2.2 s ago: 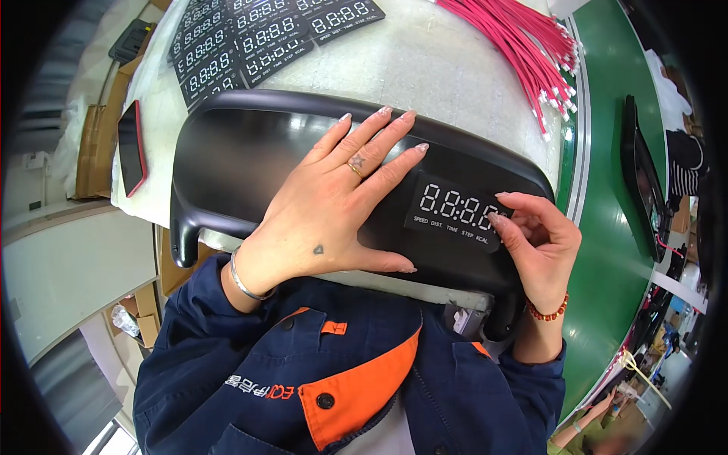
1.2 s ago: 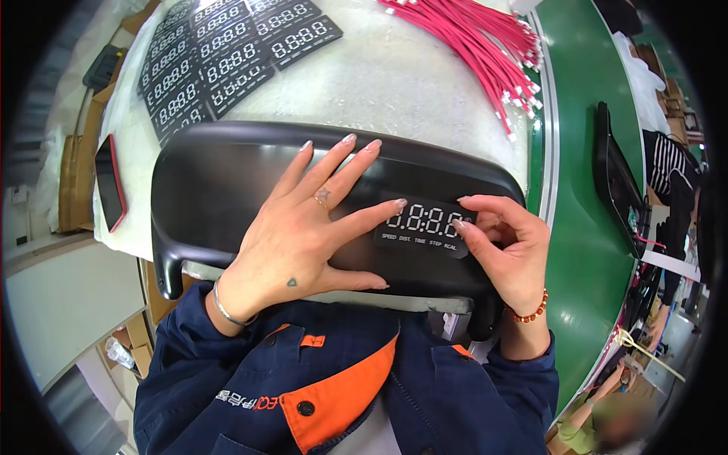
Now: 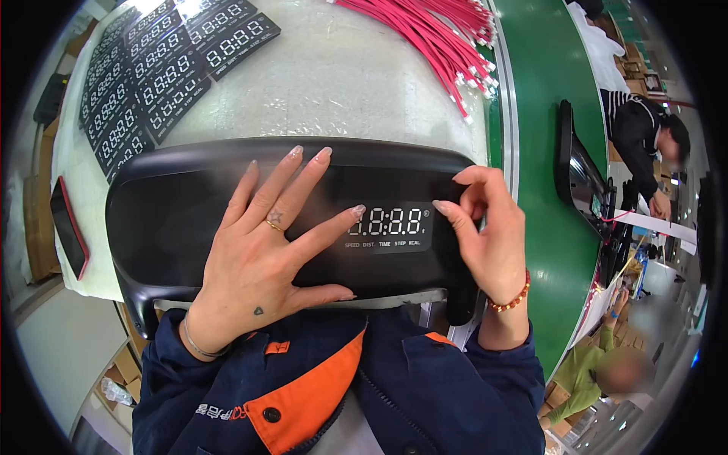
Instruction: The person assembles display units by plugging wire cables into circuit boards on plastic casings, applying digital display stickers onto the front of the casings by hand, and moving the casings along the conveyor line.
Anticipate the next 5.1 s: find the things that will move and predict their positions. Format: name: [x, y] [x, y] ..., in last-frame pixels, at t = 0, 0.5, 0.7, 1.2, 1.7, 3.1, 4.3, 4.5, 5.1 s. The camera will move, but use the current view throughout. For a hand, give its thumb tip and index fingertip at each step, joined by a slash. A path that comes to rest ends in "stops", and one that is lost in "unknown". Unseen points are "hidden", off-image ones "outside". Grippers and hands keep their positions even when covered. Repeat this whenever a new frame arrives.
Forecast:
black plastic casing: [296, 222] [306, 226] [308, 235] [297, 347] [284, 227] [281, 263] [303, 253] [316, 259] [595, 154]
red wire cable: hidden hidden hidden hidden hidden [492, 235] [470, 223] [527, 231] [601, 285]
left hand: [337, 294]/[352, 217] [338, 286]/[349, 212] [249, 257]/[215, 182] [28, 299]/[23, 256] [102, 242]/[81, 208] [346, 255]/[356, 182] [294, 228]/[338, 115] unknown
right hand: [447, 208]/[460, 186] [389, 246]/[422, 159] [425, 264]/[475, 167] [616, 269]/[621, 227] [407, 17]/[415, 8] [418, 241]/[420, 235] [356, 317]/[352, 305] [425, 336]/[429, 331] [581, 152]/[599, 146]

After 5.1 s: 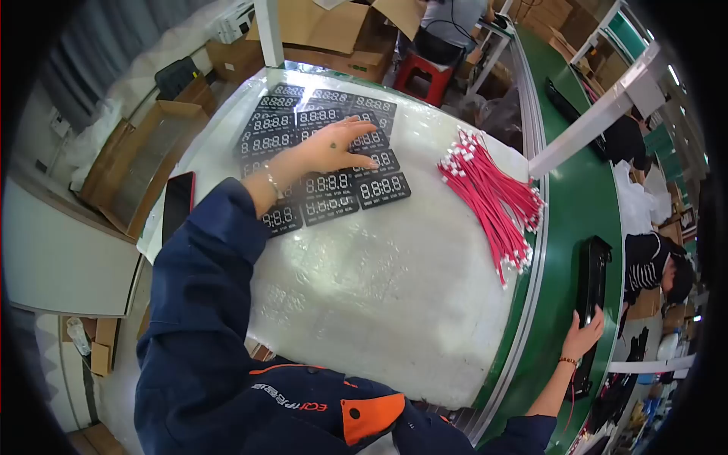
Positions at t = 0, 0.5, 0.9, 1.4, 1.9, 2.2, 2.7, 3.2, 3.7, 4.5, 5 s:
black plastic casing: [591, 313] [584, 344] stops
red wire cable: [572, 404] hidden hidden hidden outside stops
sheet of display stickers: [328, 176] [318, 172] [314, 167] [311, 113] [448, 274] [446, 305] [440, 305] [310, 159] [341, 160] stops
black digit display sticker: hidden hidden hidden hidden [481, 210] [491, 266] [582, 315] [523, 305] [527, 272] [552, 237] [520, 240]
left hand: [371, 158]/[373, 129] [332, 146]/[321, 94] [333, 136]/[318, 107] [402, 148]/[427, 95] [488, 218]/[562, 205] [494, 256]/[542, 227] [423, 166]/[440, 127] [303, 121]/[310, 107] [486, 252]/[484, 244] [435, 236]/[431, 244] [424, 290]/[435, 282]
right hand: [582, 312]/[598, 306] [442, 224]/[452, 195] [360, 188]/[383, 157] [524, 153]/[527, 128] [585, 244]/[588, 206] [583, 258]/[621, 243] [529, 335]/[551, 340] [554, 307]/[557, 302] [556, 288]/[563, 278] [553, 266]/[547, 261] [523, 255]/[517, 264]

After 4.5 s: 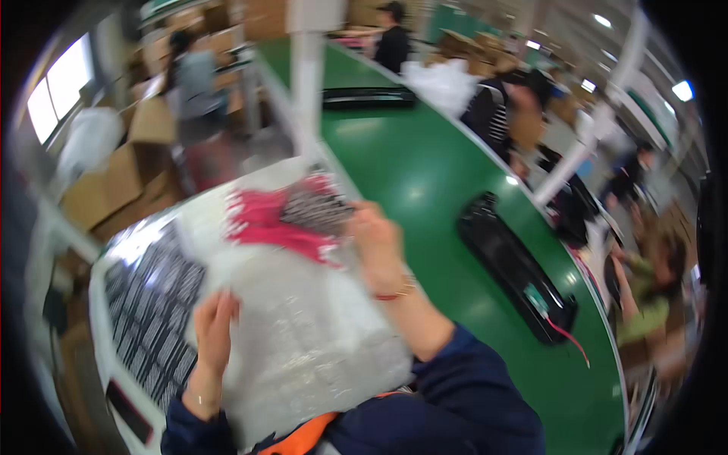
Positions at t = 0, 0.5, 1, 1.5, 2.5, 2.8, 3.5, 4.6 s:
black digit display sticker: [316, 212] [310, 233] [403, 119] [341, 88] [574, 177] [394, 236] [408, 247] [288, 308]
black plastic casing: [364, 98] [364, 98] [364, 98] [376, 107] [302, 231] [267, 360] [254, 368] [249, 373]
left hand: [233, 301]/[238, 308] [287, 331]/[291, 318] [286, 337]/[283, 319] [296, 330]/[293, 314] [190, 326]/[171, 287] [164, 411]/[167, 406] [398, 399]/[400, 361] [232, 389]/[200, 359]
right hand: [340, 229]/[333, 230] [326, 239]/[330, 249] [381, 149]/[393, 136] [335, 121]/[346, 97] [559, 222]/[568, 196] [424, 279]/[411, 254] [432, 268]/[428, 256] [314, 298]/[311, 288]

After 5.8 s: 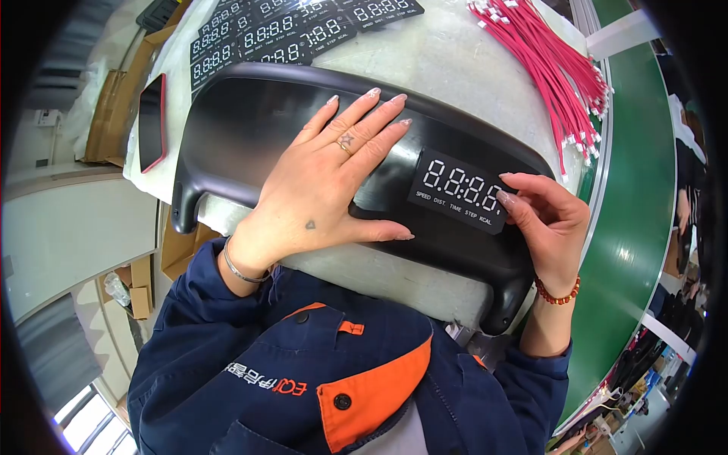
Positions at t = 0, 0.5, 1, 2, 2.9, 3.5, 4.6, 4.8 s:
black plastic casing: [364, 176] [364, 176] [364, 176] [364, 176] [364, 176] [364, 176] [373, 165] [376, 168]

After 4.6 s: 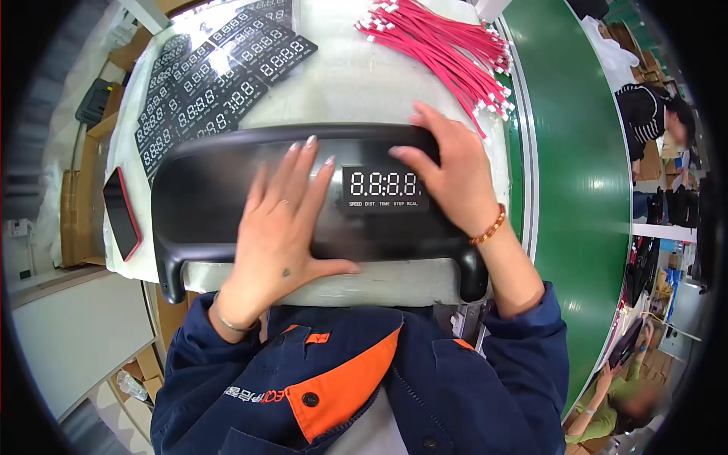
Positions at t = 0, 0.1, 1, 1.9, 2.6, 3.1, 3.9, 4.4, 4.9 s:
black plastic casing: [316, 196] [318, 196] [283, 209] [283, 209] [344, 209] [343, 207] [346, 204] [561, 107] hidden
red wire cable: hidden hidden hidden [492, 122] [501, 228] [514, 233] [508, 234] [603, 280] hidden
left hand: [337, 262]/[319, 158] [234, 223]/[193, 164] [83, 394]/[52, 321] [122, 226]/[181, 177] [414, 223]/[415, 193] [370, 234]/[409, 158] [375, 150]/[415, 47] unknown
right hand: [409, 154]/[426, 107] [467, 150]/[487, 117] [512, 105]/[507, 96] [469, 115]/[465, 91] [454, 222]/[455, 214] [453, 225]/[454, 219] [392, 279]/[395, 259] [565, 254]/[579, 246] unknown

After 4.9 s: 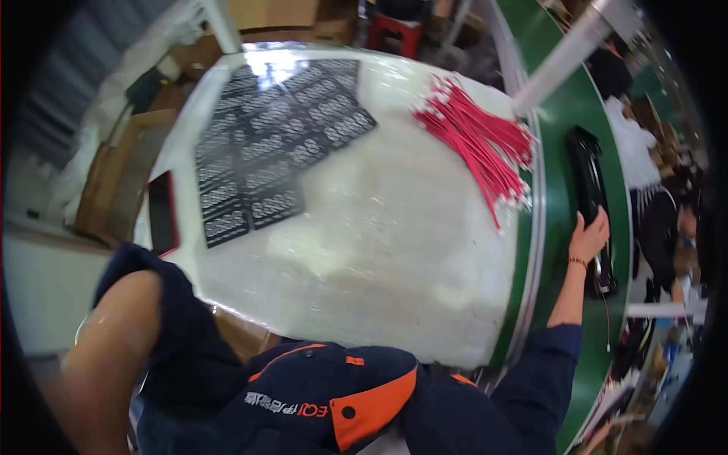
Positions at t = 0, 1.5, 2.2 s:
sheet of display stickers: [290, 125] [267, 122] [282, 113]
black digit display sticker: hidden [264, 145] [337, 157]

